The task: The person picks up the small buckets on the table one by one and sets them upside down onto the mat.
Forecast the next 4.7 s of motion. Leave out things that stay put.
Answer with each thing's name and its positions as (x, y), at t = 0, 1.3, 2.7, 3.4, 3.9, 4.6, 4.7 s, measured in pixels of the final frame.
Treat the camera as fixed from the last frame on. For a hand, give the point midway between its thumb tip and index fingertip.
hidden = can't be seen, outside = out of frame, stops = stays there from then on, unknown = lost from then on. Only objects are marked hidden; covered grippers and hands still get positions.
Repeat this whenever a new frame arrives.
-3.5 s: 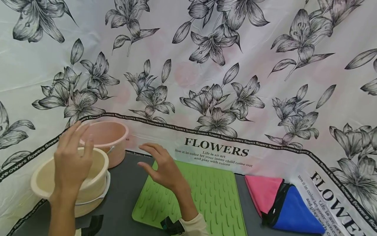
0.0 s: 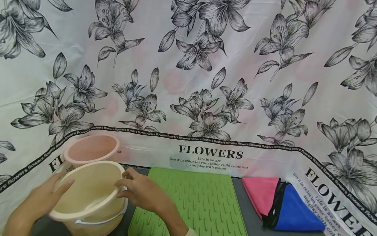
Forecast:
cream plastic bucket: (90, 198) (163, 166) (177, 161) (182, 145) (181, 140) (173, 139) (171, 139)
left hand: (75, 172) (142, 155) (168, 161) (154, 153) (155, 154) (154, 152) (153, 151)
right hand: (121, 190) (190, 153) (201, 160) (211, 152) (208, 150) (200, 150) (197, 151)

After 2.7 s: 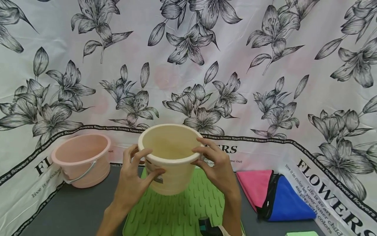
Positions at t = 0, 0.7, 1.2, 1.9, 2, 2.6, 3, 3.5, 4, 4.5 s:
cream plastic bucket: (171, 159) (175, 143) (174, 137) (166, 137) (164, 137) (161, 140) (168, 139) (176, 139) (176, 148) (179, 148)
left hand: (161, 159) (146, 152) (148, 153) (147, 150) (145, 150) (141, 148) (149, 149) (155, 142) (155, 143) (159, 147)
right hand: (195, 157) (205, 149) (202, 146) (193, 147) (190, 148) (181, 143) (195, 143) (203, 145) (203, 148) (210, 147)

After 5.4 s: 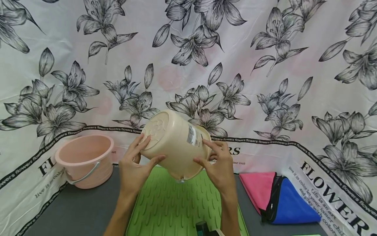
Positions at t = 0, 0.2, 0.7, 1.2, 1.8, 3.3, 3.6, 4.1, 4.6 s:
cream plastic bucket: (177, 144) (176, 146) (169, 150) (176, 144) (177, 142) (166, 154) (165, 159) (165, 160) (165, 169)
left hand: (160, 147) (160, 147) (158, 146) (161, 143) (164, 145) (158, 156) (157, 160) (159, 160) (157, 169)
right hand: (202, 149) (197, 154) (187, 151) (199, 146) (198, 147) (185, 160) (182, 163) (183, 164) (182, 171)

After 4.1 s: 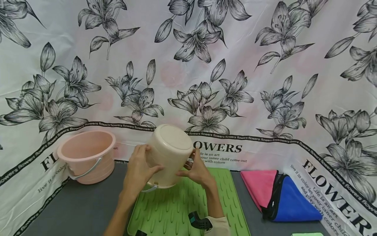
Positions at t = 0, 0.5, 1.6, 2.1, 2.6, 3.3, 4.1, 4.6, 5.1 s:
cream plastic bucket: (167, 157) (167, 167) (163, 176) stops
pink plastic bucket: (88, 157) (88, 157) (88, 157) (88, 157) (88, 157) (88, 157) (88, 157) (87, 157) (85, 168)
left hand: (161, 157) (158, 166) (160, 166) (159, 167) (159, 166) (140, 155) (111, 152) (102, 162) (105, 172)

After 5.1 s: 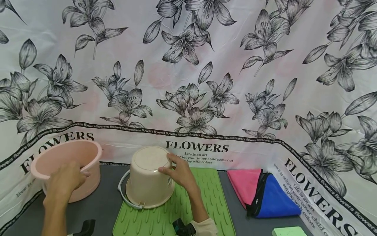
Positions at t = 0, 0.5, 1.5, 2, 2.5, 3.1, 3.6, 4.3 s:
pink plastic bucket: (68, 170) (71, 179) (77, 201) (76, 201) (87, 189) (103, 174) (148, 160) (182, 151)
right hand: (166, 161) (166, 161) (167, 162) (167, 161) (167, 161) (167, 160) (173, 162) (202, 153)

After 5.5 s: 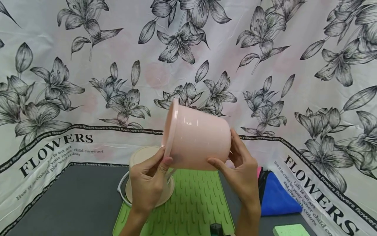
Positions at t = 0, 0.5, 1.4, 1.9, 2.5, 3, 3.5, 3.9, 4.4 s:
pink plastic bucket: (197, 138) (202, 140) (200, 144) (209, 152) (204, 152) (205, 160) (206, 161) (203, 162) (202, 166)
left hand: (174, 150) (176, 148) (164, 147) (184, 151) (189, 154) stops
right hand: (223, 144) (228, 145) (236, 147) (237, 148) (229, 150) (227, 150) (228, 151) (224, 154) (221, 155)

